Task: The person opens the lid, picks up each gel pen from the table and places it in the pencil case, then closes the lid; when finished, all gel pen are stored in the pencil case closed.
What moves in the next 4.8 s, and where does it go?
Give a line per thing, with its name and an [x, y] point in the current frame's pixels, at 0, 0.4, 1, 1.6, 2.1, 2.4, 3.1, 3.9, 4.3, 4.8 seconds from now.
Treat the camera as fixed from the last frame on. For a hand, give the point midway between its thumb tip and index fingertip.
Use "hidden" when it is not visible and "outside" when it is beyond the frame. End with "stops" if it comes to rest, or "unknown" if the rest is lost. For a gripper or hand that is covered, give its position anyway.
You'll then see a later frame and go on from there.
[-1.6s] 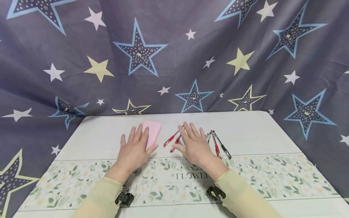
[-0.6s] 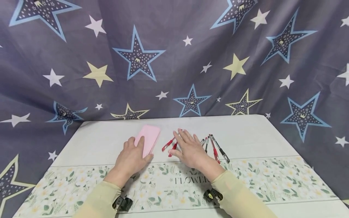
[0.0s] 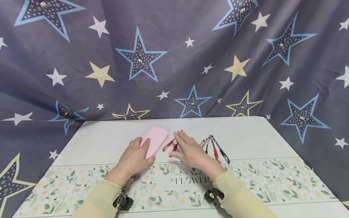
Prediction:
pink pencil case: [152, 142] [153, 142] [156, 143] [156, 146] [157, 147] [157, 147] [158, 148] [159, 150] [158, 149] [156, 148]
red gel pen: [171, 142] [171, 142] [174, 144] [179, 145] hidden hidden hidden hidden hidden hidden
right hand: [169, 141] [169, 141] [169, 141] [164, 144] [162, 147] [163, 146] [163, 147] [162, 150] [161, 149] [157, 148]

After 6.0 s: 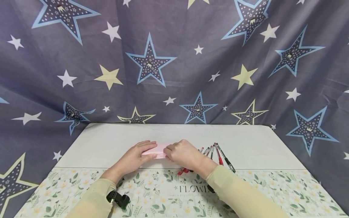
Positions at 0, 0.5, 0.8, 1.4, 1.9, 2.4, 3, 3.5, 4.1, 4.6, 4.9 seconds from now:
left hand: [153, 149] [153, 149] [154, 150] [151, 153] [150, 151] [148, 148] [144, 141] [139, 135] stops
right hand: [164, 154] [164, 154] [164, 153] [173, 147] [175, 148] [175, 148] [178, 145] [179, 148] stops

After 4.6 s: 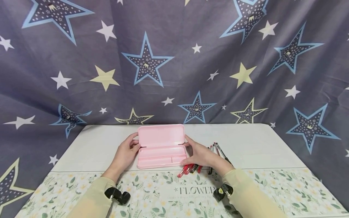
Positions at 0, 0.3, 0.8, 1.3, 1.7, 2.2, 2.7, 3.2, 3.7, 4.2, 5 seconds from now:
red gel pen: [188, 166] [188, 166] [188, 166] [188, 166] [188, 166] [188, 166] [188, 167] [187, 167] [186, 165] [180, 157] [167, 149]
right hand: [179, 147] [180, 148] [184, 148] [192, 149] [192, 153] [191, 155] [193, 157] [194, 157] [195, 154] [191, 146] [180, 144]

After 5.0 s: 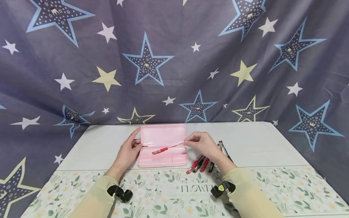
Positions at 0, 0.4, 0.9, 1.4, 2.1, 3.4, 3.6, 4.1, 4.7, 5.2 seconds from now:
right hand: [180, 142] [176, 144] [174, 148] [174, 149] [177, 147] [199, 145] [200, 147] [200, 149] [200, 153] [200, 153]

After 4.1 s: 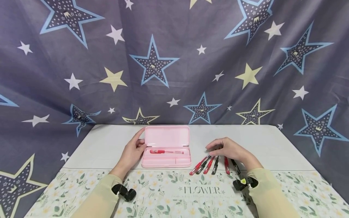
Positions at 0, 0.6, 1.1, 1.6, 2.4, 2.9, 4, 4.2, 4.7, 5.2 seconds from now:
red gel pen: [201, 162] [201, 162] [202, 162] [203, 161] [203, 157] [205, 157] [181, 145] [176, 147] [168, 149] [167, 152]
right hand: [204, 151] [204, 154] [203, 154] [205, 155] [207, 148] [210, 144] [191, 140] [187, 141] [180, 145] [178, 148]

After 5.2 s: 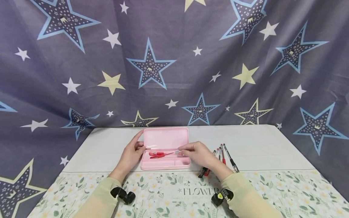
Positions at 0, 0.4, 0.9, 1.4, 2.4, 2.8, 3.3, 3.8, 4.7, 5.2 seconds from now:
right hand: [176, 150] [175, 152] [176, 152] [180, 149] [198, 141] [204, 142] [207, 146] [208, 149] [209, 152] [209, 153]

